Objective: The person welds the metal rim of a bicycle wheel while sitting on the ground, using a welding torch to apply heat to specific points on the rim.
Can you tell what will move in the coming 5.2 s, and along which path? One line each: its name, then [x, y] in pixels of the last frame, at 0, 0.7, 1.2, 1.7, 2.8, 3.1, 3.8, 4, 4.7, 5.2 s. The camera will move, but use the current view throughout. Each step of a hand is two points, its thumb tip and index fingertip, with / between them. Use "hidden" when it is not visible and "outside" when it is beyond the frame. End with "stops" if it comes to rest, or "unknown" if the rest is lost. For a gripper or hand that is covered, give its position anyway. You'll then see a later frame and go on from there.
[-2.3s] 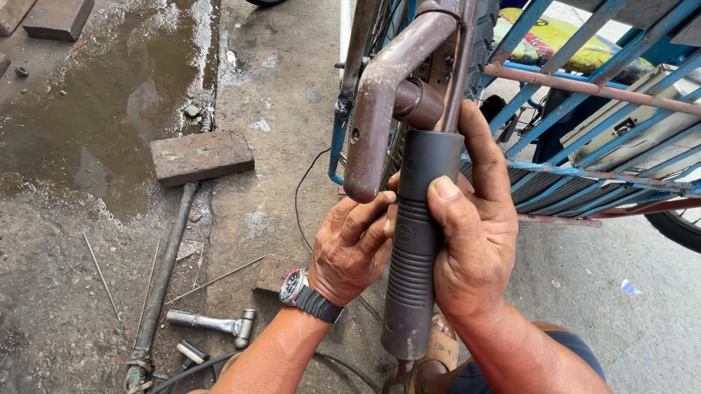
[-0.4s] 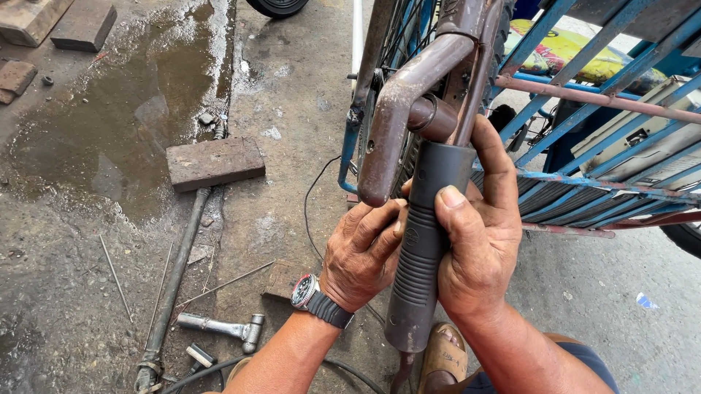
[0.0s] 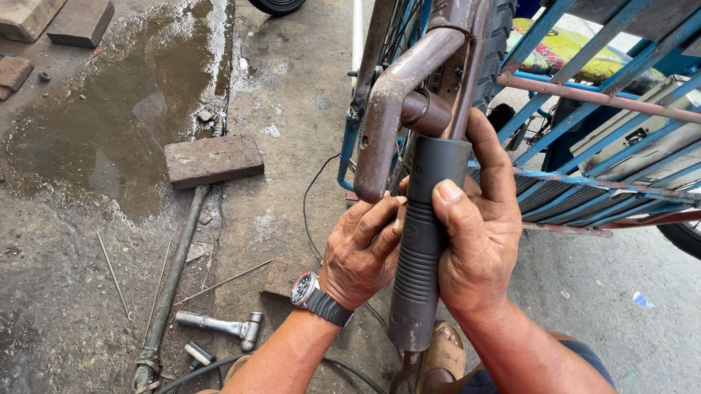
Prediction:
welding electrode holder with black grip: [440, 166] [438, 164] [436, 162] [440, 164] [446, 162] [441, 160] [436, 158] [436, 157] [438, 159] [434, 154]
right hand: [446, 191]/[472, 118] [442, 186]/[469, 115] [443, 181]/[469, 112] [445, 188]/[475, 117] [452, 193]/[483, 114] [447, 186]/[476, 112] [441, 179]/[468, 109] [440, 177]/[468, 108] [444, 180]/[473, 110] [437, 174]/[466, 103]

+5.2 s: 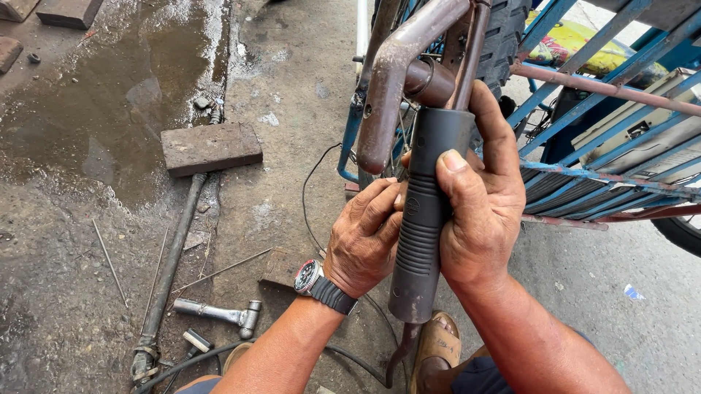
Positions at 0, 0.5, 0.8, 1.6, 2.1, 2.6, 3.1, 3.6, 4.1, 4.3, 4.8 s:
welding electrode holder with black grip: [442, 140] [444, 139] [452, 143] [443, 139] [442, 136] [455, 137] [448, 133] [449, 134] [453, 130] [466, 126] [455, 131]
right hand: [447, 161]/[476, 88] [449, 158]/[478, 88] [461, 170]/[490, 94] [451, 162]/[478, 87] [450, 155]/[475, 83] [471, 164]/[496, 85] [463, 153]/[483, 80] [462, 150]/[483, 81] [466, 151]/[489, 80] [484, 148]/[510, 75] [471, 151]/[490, 80]

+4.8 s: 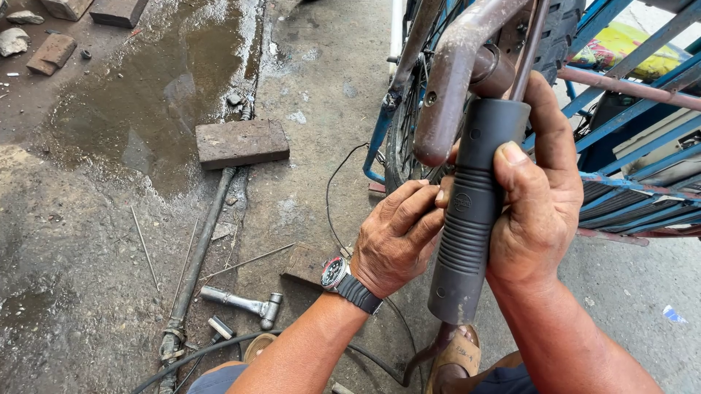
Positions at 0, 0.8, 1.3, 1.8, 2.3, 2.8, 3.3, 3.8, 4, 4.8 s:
welding electrode holder with black grip: [493, 134] [491, 133] [501, 133] [495, 131] [494, 128] [497, 128] [501, 129] [500, 126] [500, 125] [564, 232]
left hand: [435, 216]/[450, 205] [433, 216]/[451, 205] [437, 215]/[453, 205] [437, 217]/[452, 206] [436, 218]/[454, 205] [438, 219]/[449, 209] [438, 218]/[453, 206] [438, 218]/[455, 205] [439, 217]/[456, 205] [462, 232]/[469, 214]
right hand: [510, 154]/[532, 82] [507, 149]/[529, 75] [521, 157]/[542, 80] [515, 150]/[534, 77] [509, 145]/[531, 70] [513, 145]/[534, 73] [522, 149]/[541, 75] [515, 143]/[537, 68] [516, 143]/[539, 69] [565, 304]/[593, 218]

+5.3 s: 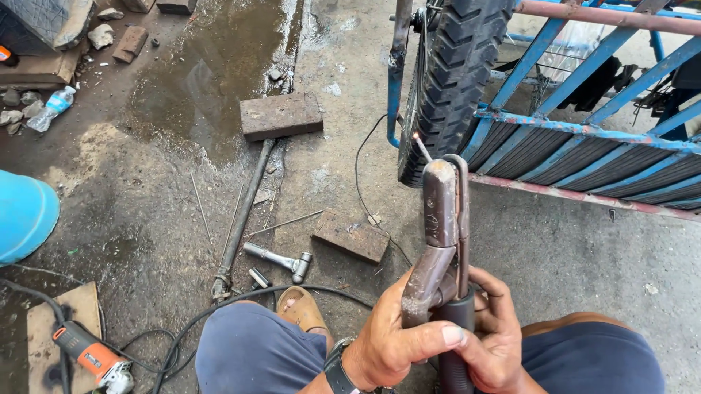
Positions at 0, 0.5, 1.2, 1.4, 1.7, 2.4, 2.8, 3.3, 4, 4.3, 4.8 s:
welding electrode holder with black grip: [447, 279] [512, 183] [488, 82] [485, 75] [484, 68] [481, 61] [490, 62] [480, 66] [474, 64] stops
left hand: [455, 330]/[463, 286] [405, 162]/[389, 134] [411, 170]/[402, 146] stops
right hand: [455, 333]/[469, 269] [511, 247]/[538, 175] [489, 98]/[522, 26] [492, 85]/[518, 13] [484, 81]/[511, 6] [481, 64]/outside [502, 78]/outside [489, 78]/[509, 3] [483, 73]/[505, 0] [480, 72]/outside [478, 69]/outside

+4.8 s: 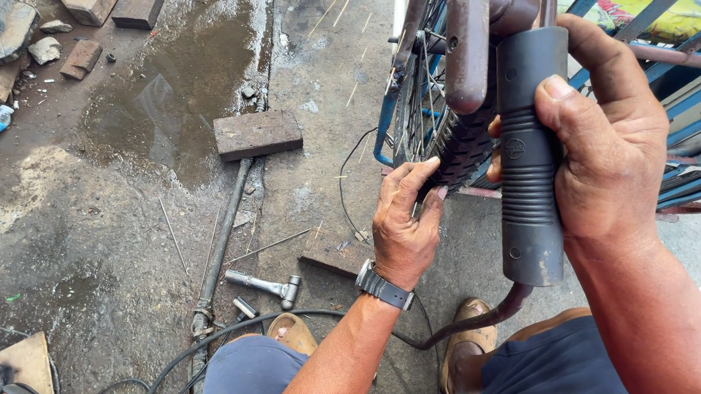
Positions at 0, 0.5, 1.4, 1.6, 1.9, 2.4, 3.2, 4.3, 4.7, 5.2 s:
welding electrode holder with black grip: [531, 84] [526, 89] [519, 86] [520, 83] [532, 84] [522, 92] [512, 84] [525, 292] [502, 281] [406, 256]
left hand: [437, 190]/[433, 162] [438, 189]/[433, 162] [437, 189]/[432, 161] [437, 189]/[432, 161] [435, 190]/[432, 161] [436, 189]/[432, 160] [438, 190]/[431, 161] [535, 305]/[529, 302] [519, 281]/[508, 292] [396, 234]/[400, 240]
right hand: [546, 90]/[557, 23] [542, 103]/[556, 31] [531, 98]/[546, 28] [534, 88]/[546, 22] [550, 96]/[567, 24] [539, 109]/[553, 37] [523, 95]/[541, 27] [536, 325]/[535, 308] [521, 318]/[511, 294] [418, 263]/[415, 255]

